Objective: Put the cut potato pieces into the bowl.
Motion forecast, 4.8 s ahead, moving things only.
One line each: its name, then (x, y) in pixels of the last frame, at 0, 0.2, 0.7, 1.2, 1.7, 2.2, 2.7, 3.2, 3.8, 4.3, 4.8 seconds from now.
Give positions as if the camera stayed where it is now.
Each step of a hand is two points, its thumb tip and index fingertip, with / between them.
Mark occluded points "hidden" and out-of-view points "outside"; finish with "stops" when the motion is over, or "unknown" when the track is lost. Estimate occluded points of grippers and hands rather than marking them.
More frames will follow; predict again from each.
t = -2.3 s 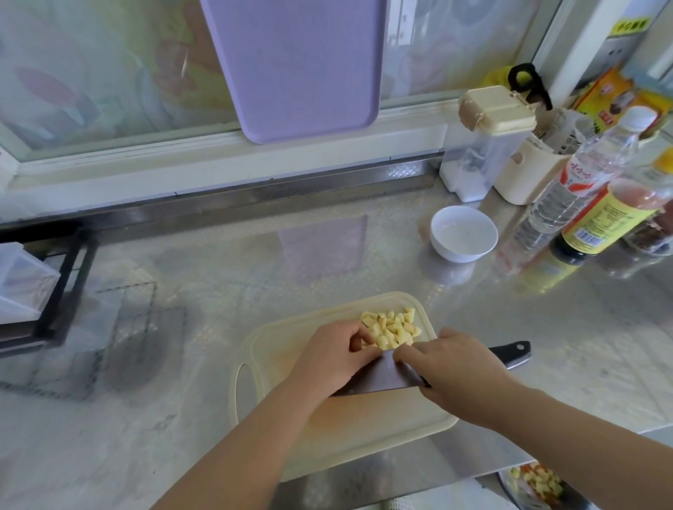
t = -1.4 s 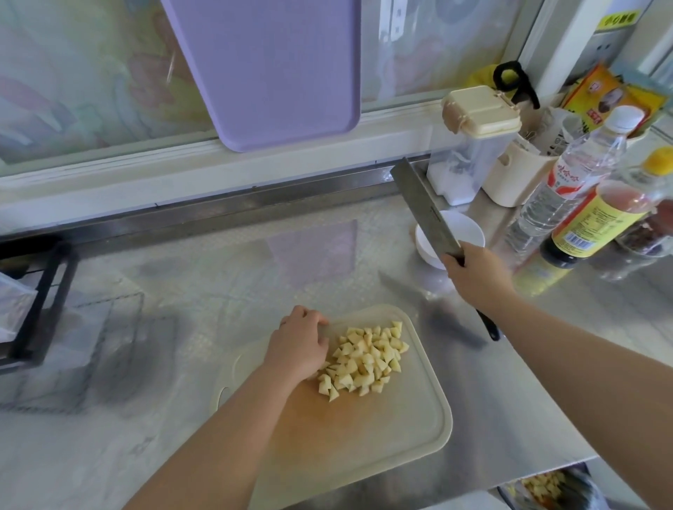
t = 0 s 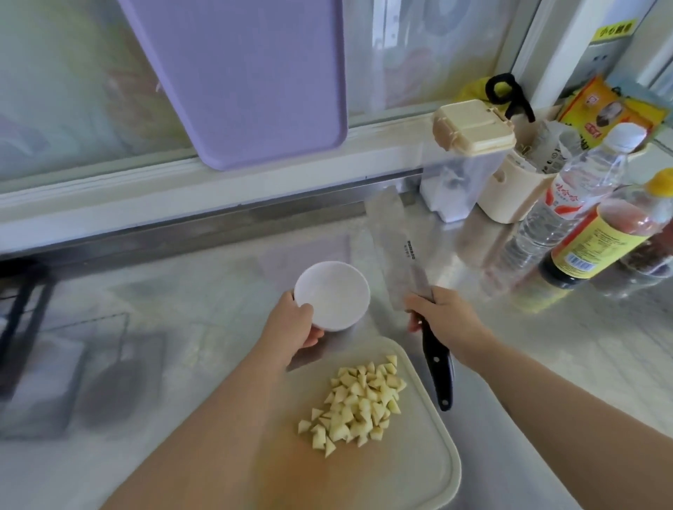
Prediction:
cleaver with black handle: (408, 273) (385, 296) (391, 316) (452, 395) (408, 417) (370, 422) (322, 346) (307, 308) (307, 314) (308, 307) (351, 310)
small white bowl: (332, 295) (299, 321) (284, 336) stops
diced potato pieces: (355, 405) (355, 405) (355, 405) (355, 405) (384, 428) (345, 419) (287, 335) (274, 291) (288, 334) (294, 332) (294, 332)
left hand: (303, 313)/(302, 297) (275, 333)/(276, 322) (288, 412)/(279, 385) (389, 453)/(358, 400) (397, 432)/(379, 385) (358, 408)/(351, 381) (298, 324)/(297, 309) (282, 284)/(286, 277) (293, 294)/(292, 291) (293, 328)/(295, 322) (260, 333)/(267, 315)
right hand: (406, 299)/(407, 317) (381, 311)/(380, 326) (391, 331)/(393, 348) (463, 408)/(468, 428) (421, 444)/(429, 464) (381, 452)/(390, 480) (332, 372)/(340, 393) (320, 322)/(322, 336) (325, 323)/(333, 341) (329, 316)/(337, 330) (373, 330)/(378, 348)

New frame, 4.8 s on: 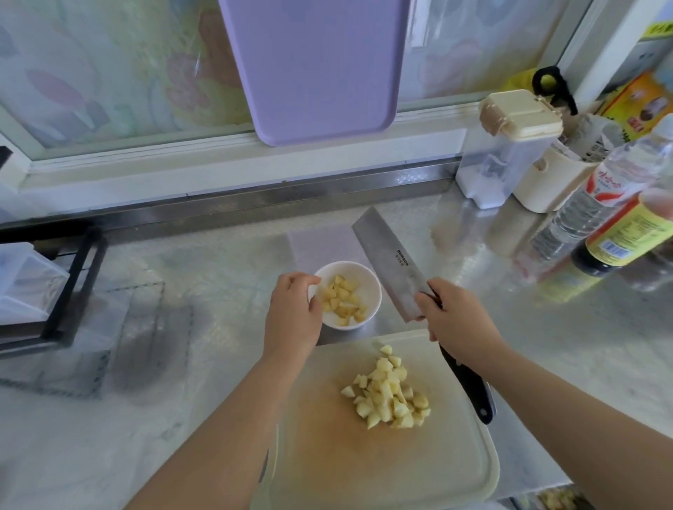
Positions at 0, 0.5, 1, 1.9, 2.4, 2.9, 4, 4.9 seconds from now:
cleaver with black handle: (403, 279) (451, 383) (428, 395) (409, 359) (372, 293) (372, 287) (377, 276) (480, 387)
diced potato pieces: (344, 300) (344, 300) (409, 376) (397, 356) (362, 295) (356, 302) (347, 303) (393, 407)
left hand: (312, 297)/(319, 282) (435, 420)/(400, 360) (416, 384)/(407, 365) (383, 343)/(393, 318) (336, 269)/(344, 257) (328, 272)/(342, 261) (324, 297)/(325, 283) (399, 376)/(395, 360)
right hand: (424, 298)/(428, 315) (472, 407)/(479, 426) (435, 423)/(441, 440) (423, 396)/(430, 422) (376, 305)/(374, 319) (385, 301)/(385, 313) (397, 292)/(400, 307) (495, 414)/(510, 439)

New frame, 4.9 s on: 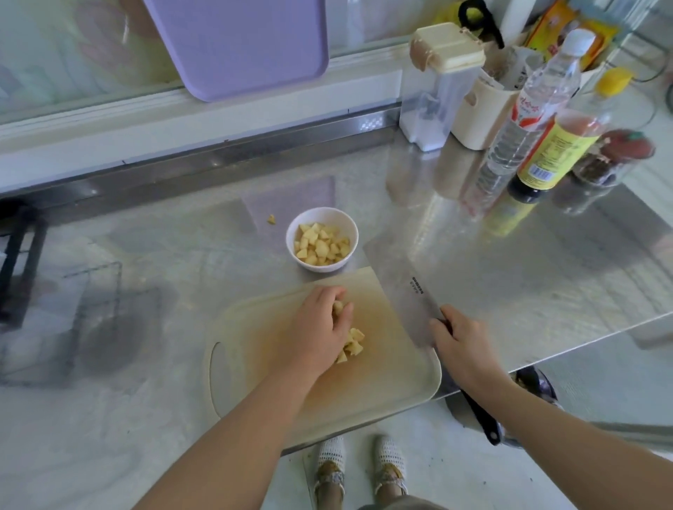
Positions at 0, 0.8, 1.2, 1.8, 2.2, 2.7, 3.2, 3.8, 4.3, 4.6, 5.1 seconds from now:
cleaver with black handle: (423, 305) (359, 337) (345, 280) (355, 228) (355, 227) (360, 231) (393, 323) (369, 358) (345, 339) (356, 265) (358, 232)
diced potato pieces: (347, 334) (341, 333) (327, 270) (324, 203) (321, 240) stops
left hand: (350, 305)/(347, 293) (339, 317)/(318, 292) (313, 255)/(299, 229) (322, 201)/(320, 194) (317, 228)/(327, 211) (300, 256)/(311, 246) (364, 369)/(311, 309) (352, 330)/(316, 303) (314, 302)/(294, 277) (328, 218)/(316, 187) (302, 202)/(297, 186)
right hand: (437, 327)/(449, 343) (369, 352)/(372, 369) (358, 298)/(362, 317) (369, 239)/(373, 252) (376, 238)/(382, 250) (383, 244)/(392, 257) (416, 331)/(429, 347) (375, 365)/(385, 380) (348, 348)/(354, 366) (357, 264)/(358, 285) (376, 240)/(381, 258)

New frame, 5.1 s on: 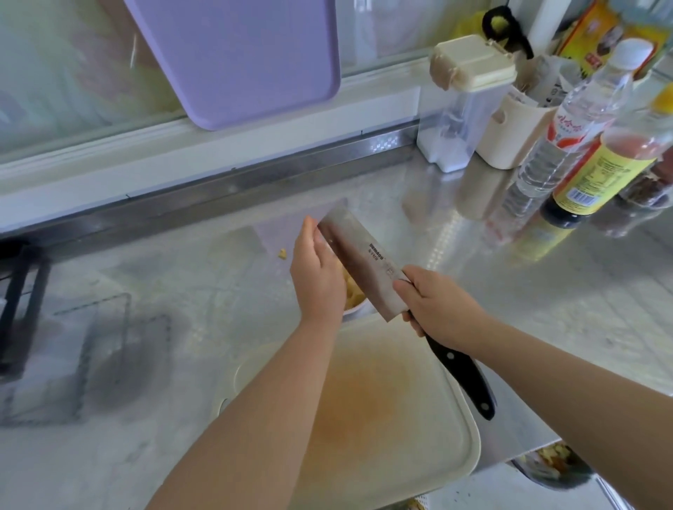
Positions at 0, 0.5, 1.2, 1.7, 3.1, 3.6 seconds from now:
cleaver with black handle: (379, 273) (383, 266) (373, 250) (348, 239) (355, 350) (363, 364)
left hand: (316, 240)/(310, 220) (308, 247)/(299, 215) (258, 240)/(265, 234) (287, 258)/(292, 255) (248, 357)/(255, 350) (255, 380)/(265, 361)
right hand: (399, 283)/(406, 302) (408, 278)/(417, 294) (397, 261)/(404, 278) (365, 246)/(372, 263) (391, 356)/(373, 345) (423, 368)/(378, 356)

